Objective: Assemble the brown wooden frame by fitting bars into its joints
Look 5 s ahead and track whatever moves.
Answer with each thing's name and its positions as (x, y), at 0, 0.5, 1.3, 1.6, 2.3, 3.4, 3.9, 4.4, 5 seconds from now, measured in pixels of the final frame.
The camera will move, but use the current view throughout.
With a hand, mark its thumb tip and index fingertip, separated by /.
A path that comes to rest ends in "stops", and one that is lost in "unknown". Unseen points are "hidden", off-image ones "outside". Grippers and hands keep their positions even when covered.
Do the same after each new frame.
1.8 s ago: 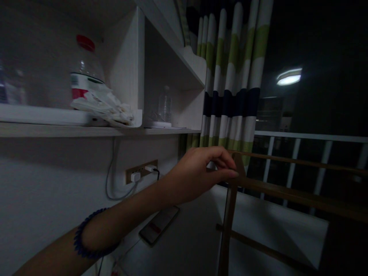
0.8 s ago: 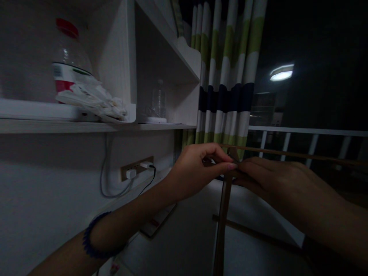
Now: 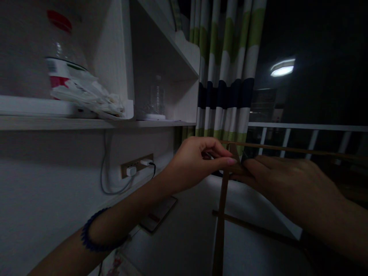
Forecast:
small metal hex key: (240, 155) (241, 156) (236, 150) (237, 147) (231, 145) (230, 148) (228, 148) (228, 149) hidden
left hand: (236, 163)/(228, 161) (235, 163)/(230, 161) (234, 182)/(233, 159) (239, 190)/(234, 158) (231, 183)/(232, 163) (229, 179)/(235, 168) stops
right hand: (249, 169)/(257, 179) (252, 169)/(259, 179) (249, 168)/(241, 166) (267, 151)/(245, 137) (243, 145)/(243, 145) (239, 149)/(230, 144) (241, 151)/(233, 145) (242, 155)/(233, 148) unknown

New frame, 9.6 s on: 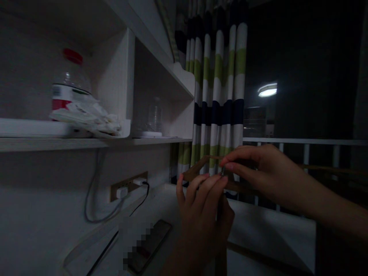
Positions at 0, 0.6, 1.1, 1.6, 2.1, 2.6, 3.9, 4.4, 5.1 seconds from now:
small metal hex key: (223, 169) (222, 169) (222, 168) (222, 170) (221, 170) (220, 170) (217, 170) (217, 172) (205, 173)
left hand: (221, 197)/(228, 182) (222, 195)/(228, 182) (222, 195)/(228, 182) (222, 195)/(228, 183) (221, 196)/(228, 183) (222, 197)/(229, 183) (226, 203)/(226, 185) stops
right hand: (228, 165)/(220, 168) (225, 166)/(218, 169) (226, 165)/(218, 167) (226, 167)/(216, 169) (223, 169)/(215, 167) (227, 159)/(217, 173) (221, 164)/(218, 158) unknown

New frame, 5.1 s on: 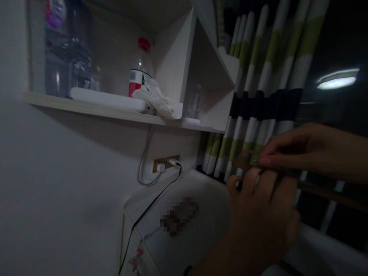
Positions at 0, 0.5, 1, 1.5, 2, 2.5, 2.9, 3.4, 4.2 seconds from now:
small metal hex key: (260, 163) (268, 160) (280, 165) (286, 161) (283, 166) (275, 163) (297, 167) (286, 163) (304, 168)
left hand: (291, 199)/(294, 176) (284, 197)/(296, 179) (284, 197)/(298, 178) (283, 198)/(295, 177) (284, 199)/(294, 175) (282, 198)/(294, 178) (282, 198)/(294, 176) (283, 197)/(293, 176) (283, 195)/(294, 176)
right hand: (262, 166)/(257, 171) (269, 159)/(262, 160) (281, 158)/(280, 167) (301, 169)/(288, 165) (303, 175)/(282, 170) (269, 158)/(259, 159) (306, 152)/(307, 171) (296, 140)/(280, 170) (319, 146)/(318, 177)

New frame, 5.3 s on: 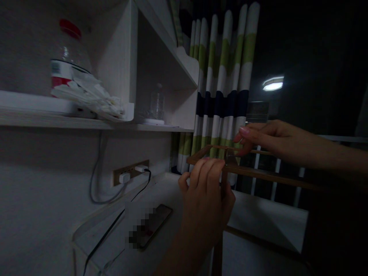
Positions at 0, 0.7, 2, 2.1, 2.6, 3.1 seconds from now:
small metal hex key: (233, 156) (220, 154) hidden hidden hidden hidden
left hand: (225, 184)/(226, 164) (222, 184)/(222, 178) (231, 184)/(233, 165) (232, 184)/(233, 165) (231, 178)/(230, 162) (226, 178)/(229, 163)
right hand: (240, 133)/(240, 155) (218, 132)/(217, 156) (228, 149)/(231, 160) (228, 149)/(233, 161) (229, 143)/(236, 159) (200, 133)/(213, 152)

